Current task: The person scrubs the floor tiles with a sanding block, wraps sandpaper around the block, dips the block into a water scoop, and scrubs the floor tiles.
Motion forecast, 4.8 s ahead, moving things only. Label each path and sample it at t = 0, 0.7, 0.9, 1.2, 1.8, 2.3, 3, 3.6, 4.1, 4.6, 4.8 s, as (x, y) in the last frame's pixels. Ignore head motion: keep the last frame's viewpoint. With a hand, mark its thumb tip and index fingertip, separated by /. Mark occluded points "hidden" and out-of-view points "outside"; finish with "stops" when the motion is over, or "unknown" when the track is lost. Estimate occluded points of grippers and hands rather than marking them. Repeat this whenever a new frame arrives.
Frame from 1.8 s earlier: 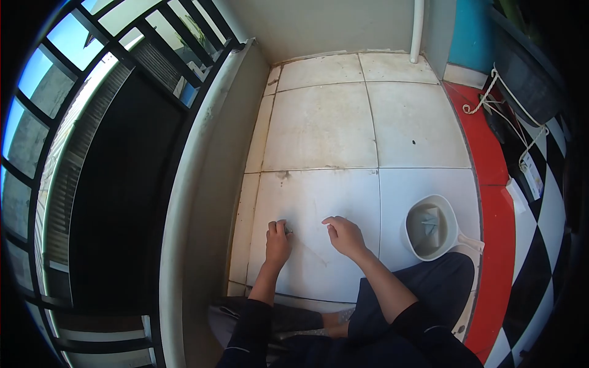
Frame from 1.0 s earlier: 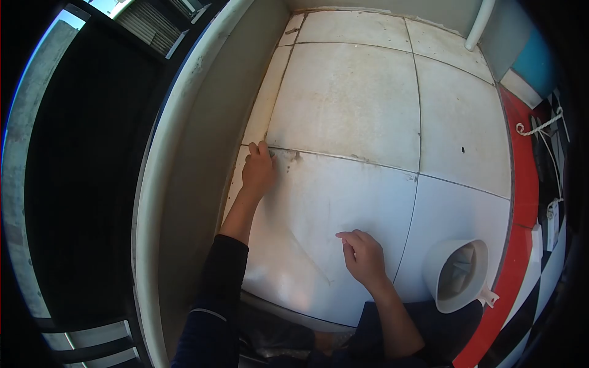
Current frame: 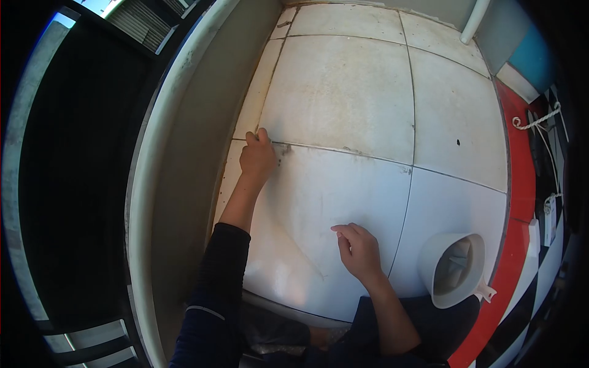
sanding block wrapped in gray-green sandpaper: (259, 139) (264, 138) (282, 140) (288, 139) (264, 137) (261, 137) (266, 142) (285, 142) (275, 139) (256, 138) (281, 141)
left hand: (274, 144)/(263, 137) (280, 145)/(270, 138) (291, 150)/(283, 139) (294, 146)/(286, 139) (279, 144)/(271, 137) (274, 146)/(268, 135) (271, 143)/(264, 135) (285, 142)/(278, 135) (280, 141)/(273, 133) (265, 139)/(258, 133) (280, 144)/(274, 134)

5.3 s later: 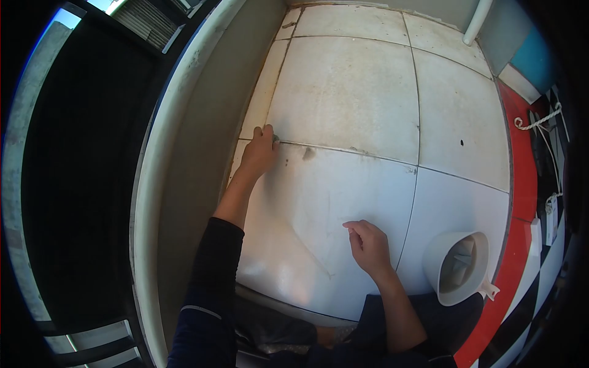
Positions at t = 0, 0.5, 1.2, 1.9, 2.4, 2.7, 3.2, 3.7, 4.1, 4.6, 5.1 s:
sanding block wrapped in gray-green sandpaper: (272, 139) (260, 138) (267, 141) (278, 141) (277, 138) (307, 141) (296, 139) (281, 138) (269, 149) (285, 159) (301, 157)
left hand: (275, 140)/(268, 133) (268, 138)/(261, 131) (266, 140)/(260, 132) (279, 143)/(273, 133) (284, 141)/(278, 131) (312, 145)/(304, 136) (304, 143)/(295, 134) (289, 139)/(281, 132) (273, 152)/(266, 142) (289, 162)/(282, 153) (305, 162)/(299, 152)

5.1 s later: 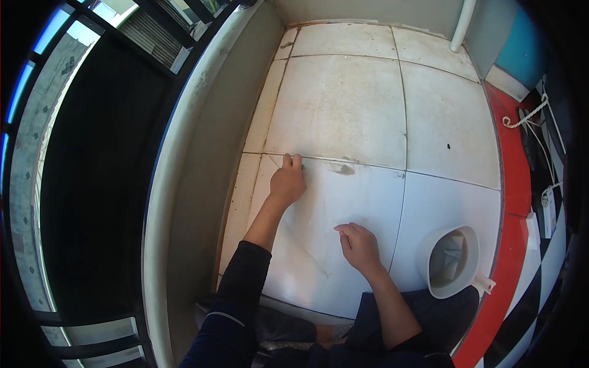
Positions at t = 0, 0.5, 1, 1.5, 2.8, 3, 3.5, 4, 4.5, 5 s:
sanding block wrapped in gray-green sandpaper: (298, 167) (306, 168) (306, 168) (314, 268) (451, 258) (442, 261) (445, 258) (310, 244) (296, 163) (301, 209)
left hand: (302, 171)/(296, 163) (312, 174)/(305, 165) (312, 175)/(306, 164) (322, 267)/(311, 257) (301, 298)/(310, 291) (299, 301)/(307, 294) (281, 305)/(282, 295) (284, 289)/(284, 279) (302, 286)/(302, 278) (306, 294)/(304, 285)
right hand: (344, 231)/(340, 228) (345, 231)/(341, 228) (346, 230)/(342, 226) (332, 270)/(327, 258) (447, 259)/(457, 241) (438, 268)/(447, 248) (436, 262)/(448, 242) (306, 250)/(306, 234) (291, 170)/(295, 154) (297, 217)/(300, 200)

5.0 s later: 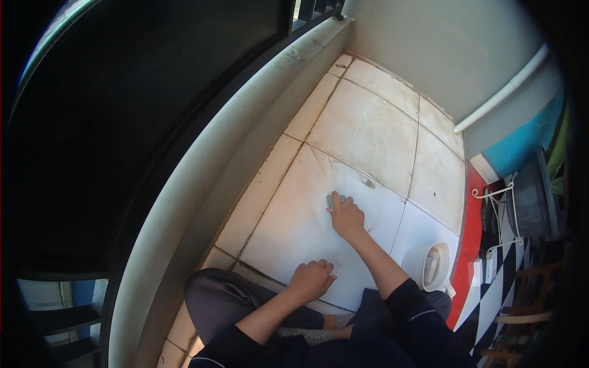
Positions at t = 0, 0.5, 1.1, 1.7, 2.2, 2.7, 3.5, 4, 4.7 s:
sanding block wrapped in gray-green sandpaper: (335, 201) (334, 191) (334, 159) (339, 173) (341, 213) (343, 168) (334, 172) (329, 169) (332, 187)
right hand: (328, 207)/(335, 193) (331, 195)/(336, 182) (328, 161)/(337, 154) (331, 178)/(340, 168) (335, 215)/(343, 201) (337, 172)/(345, 164) (329, 174)/(336, 165) (322, 174)/(330, 163) (325, 194)/(334, 182)

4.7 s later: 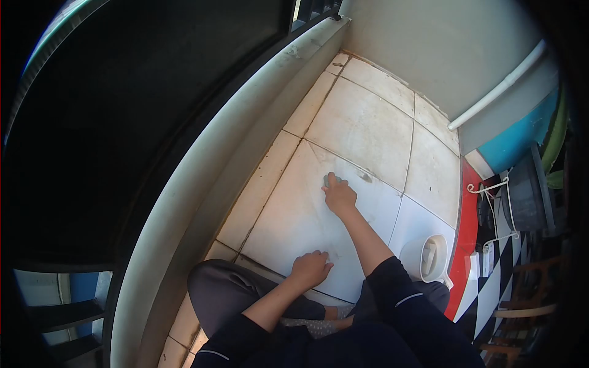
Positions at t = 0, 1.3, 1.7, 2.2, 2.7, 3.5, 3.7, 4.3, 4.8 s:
sanding block wrapped in gray-green sandpaper: (330, 181) (334, 210) (333, 200) (351, 246) (331, 226) (336, 203) (346, 199) (341, 198) (345, 196)
right hand: (323, 187)/(332, 176) (327, 217)/(334, 203) (327, 206)/(335, 194) (352, 232)/(348, 229) (332, 232)/(340, 212) (338, 210)/(344, 194) stops

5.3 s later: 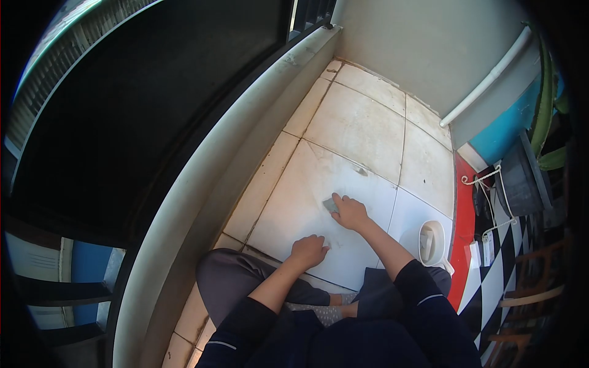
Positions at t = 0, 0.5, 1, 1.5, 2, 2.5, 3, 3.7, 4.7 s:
sanding block wrapped in gray-green sandpaper: (331, 205) (344, 194) (340, 207) (353, 210) (351, 226) (349, 225) (345, 245) (347, 250) (333, 225)
right hand: (336, 208)/(339, 193) (342, 205)/(346, 189) (345, 212)/(346, 196) (354, 222)/(355, 204) (355, 230)/(358, 212) (350, 236)/(354, 219) (348, 250)/(353, 231) (348, 256)/(353, 238) (328, 232)/(332, 218)

